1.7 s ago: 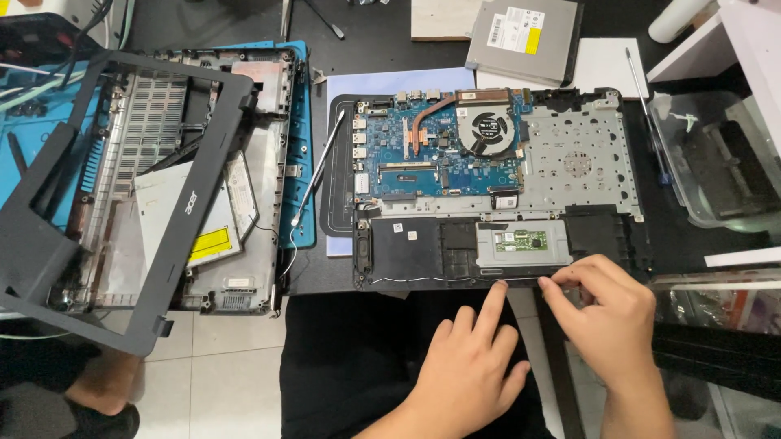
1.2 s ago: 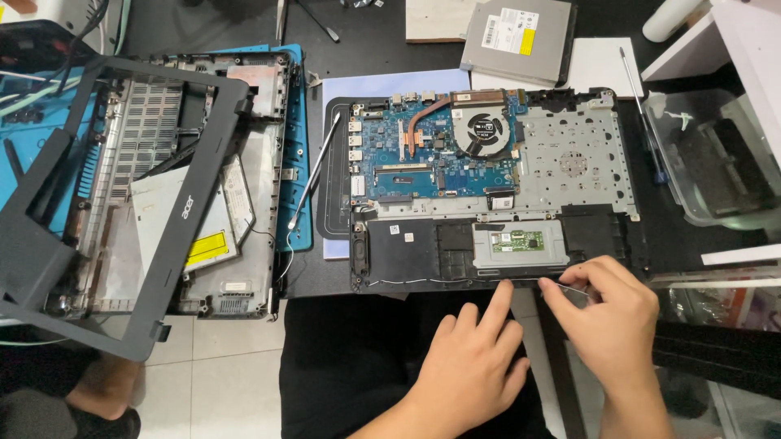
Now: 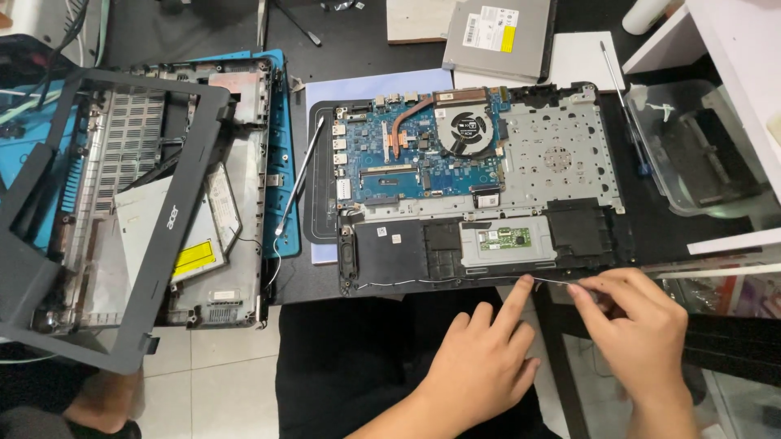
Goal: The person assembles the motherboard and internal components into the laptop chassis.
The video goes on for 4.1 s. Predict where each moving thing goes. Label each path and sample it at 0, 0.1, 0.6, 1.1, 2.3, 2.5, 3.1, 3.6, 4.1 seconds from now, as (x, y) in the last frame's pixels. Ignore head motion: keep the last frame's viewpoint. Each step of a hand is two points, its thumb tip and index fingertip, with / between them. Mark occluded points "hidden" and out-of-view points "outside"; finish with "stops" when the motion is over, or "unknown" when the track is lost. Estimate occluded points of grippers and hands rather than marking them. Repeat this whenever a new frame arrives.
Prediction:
small black laptop speaker: (622, 239) (622, 239) (622, 239) (622, 239) (631, 247) (636, 242) (632, 239) (637, 234) (641, 236)
right hand: (576, 287)/(585, 277) (577, 286)/(586, 276) (621, 279)/(621, 276) (647, 267)/(654, 270) (624, 265)/(628, 271) (643, 266)/(652, 266) (636, 252)/(650, 245) (635, 241)/(655, 234) (640, 234)/(653, 217)

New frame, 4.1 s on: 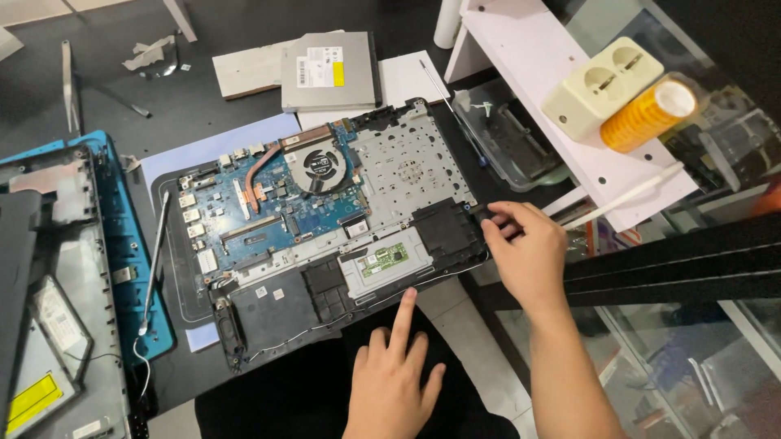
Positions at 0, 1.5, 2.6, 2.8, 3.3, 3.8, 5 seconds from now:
left hand: (438, 373)/(420, 343) (408, 389)/(393, 361) (410, 352)/(383, 303) (411, 351)/(383, 303) (405, 342)/(388, 301) (399, 341)/(393, 302) (417, 340)/(408, 296)
right hand: (487, 222)/(492, 206) (427, 306)/(418, 297) (428, 293)/(429, 283) (429, 288)/(429, 280) (433, 294)/(430, 286) (423, 292)/(426, 280) (440, 288)/(442, 280)

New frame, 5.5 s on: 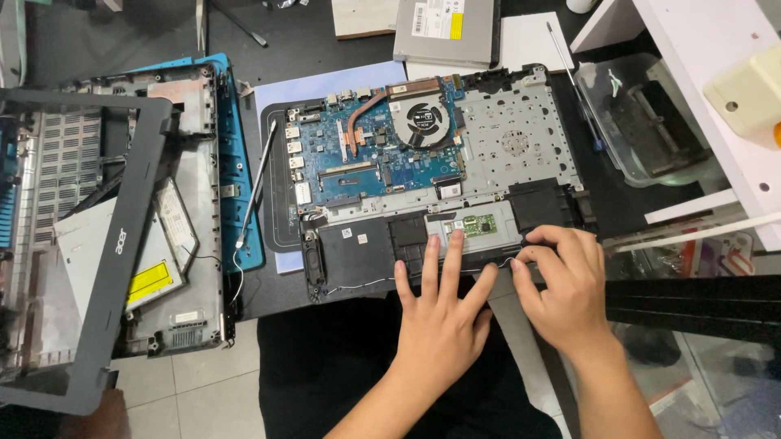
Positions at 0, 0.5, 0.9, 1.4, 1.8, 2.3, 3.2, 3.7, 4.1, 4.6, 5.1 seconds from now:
thin black-and-white speaker wire: (475, 270) (475, 269) (476, 270) (478, 271) (491, 269) (486, 271) (473, 274) stops
left hand: (484, 314)/(492, 265) (492, 319)/(493, 268) (490, 310)/(495, 267) (498, 314)/(505, 265) (498, 295)/(510, 263) (491, 296)/(508, 264) (428, 350)/(424, 328) (415, 364)/(412, 342) (418, 366)/(420, 345) (449, 317)/(435, 276) (443, 318)/(439, 276)
right hand: (517, 263)/(523, 258) (512, 261)/(526, 265) (520, 273)/(525, 264) (527, 272)/(526, 263) (529, 274)/(526, 264) (556, 264)/(547, 251) (523, 275)/(530, 266) (491, 275)/(500, 264) (493, 278)/(488, 269) (482, 278)/(490, 269) (473, 281)/(472, 270)

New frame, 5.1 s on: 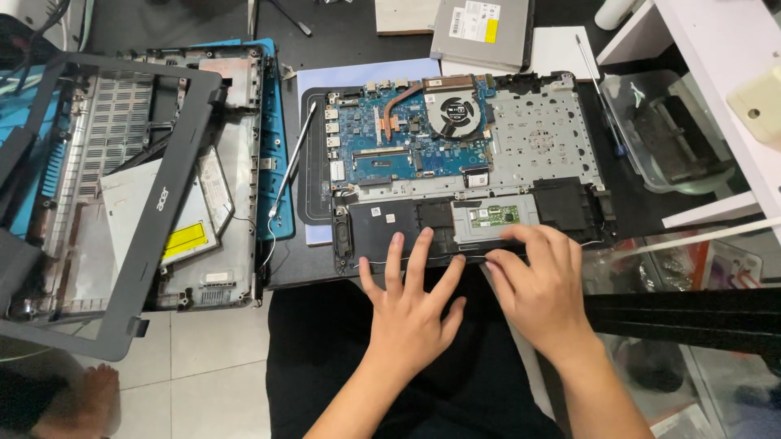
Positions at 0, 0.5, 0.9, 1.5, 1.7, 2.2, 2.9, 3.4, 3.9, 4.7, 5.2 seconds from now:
left hand: (461, 302)/(460, 260) (460, 304)/(458, 259) (457, 303)/(458, 261) (454, 303)/(450, 272) (455, 306)/(452, 271) (471, 312)/(455, 263) (476, 304)/(455, 260) (492, 311)/(473, 259) (478, 310)/(474, 259) (486, 314)/(474, 259) (474, 319)/(453, 264)

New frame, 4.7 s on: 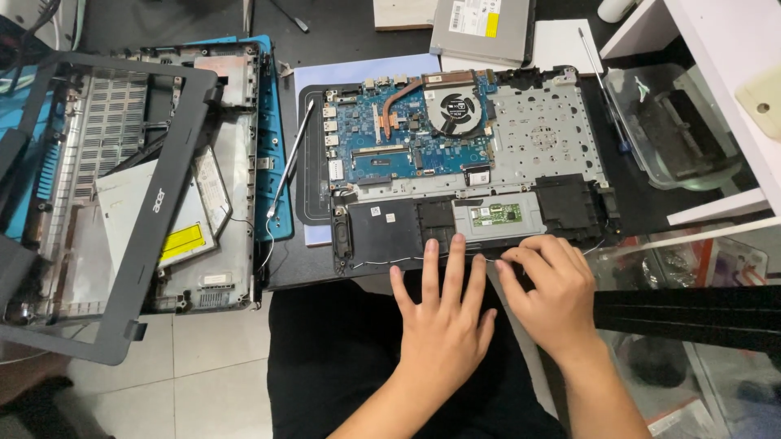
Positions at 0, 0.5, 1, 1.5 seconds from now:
left hand: (491, 315)/(480, 259) (479, 320)/(458, 265) (443, 308)/(428, 263) (449, 311)/(439, 266)
right hand: (503, 262)/(509, 259) (490, 266)/(492, 256) (482, 264)/(487, 261) (483, 265)/(488, 262)

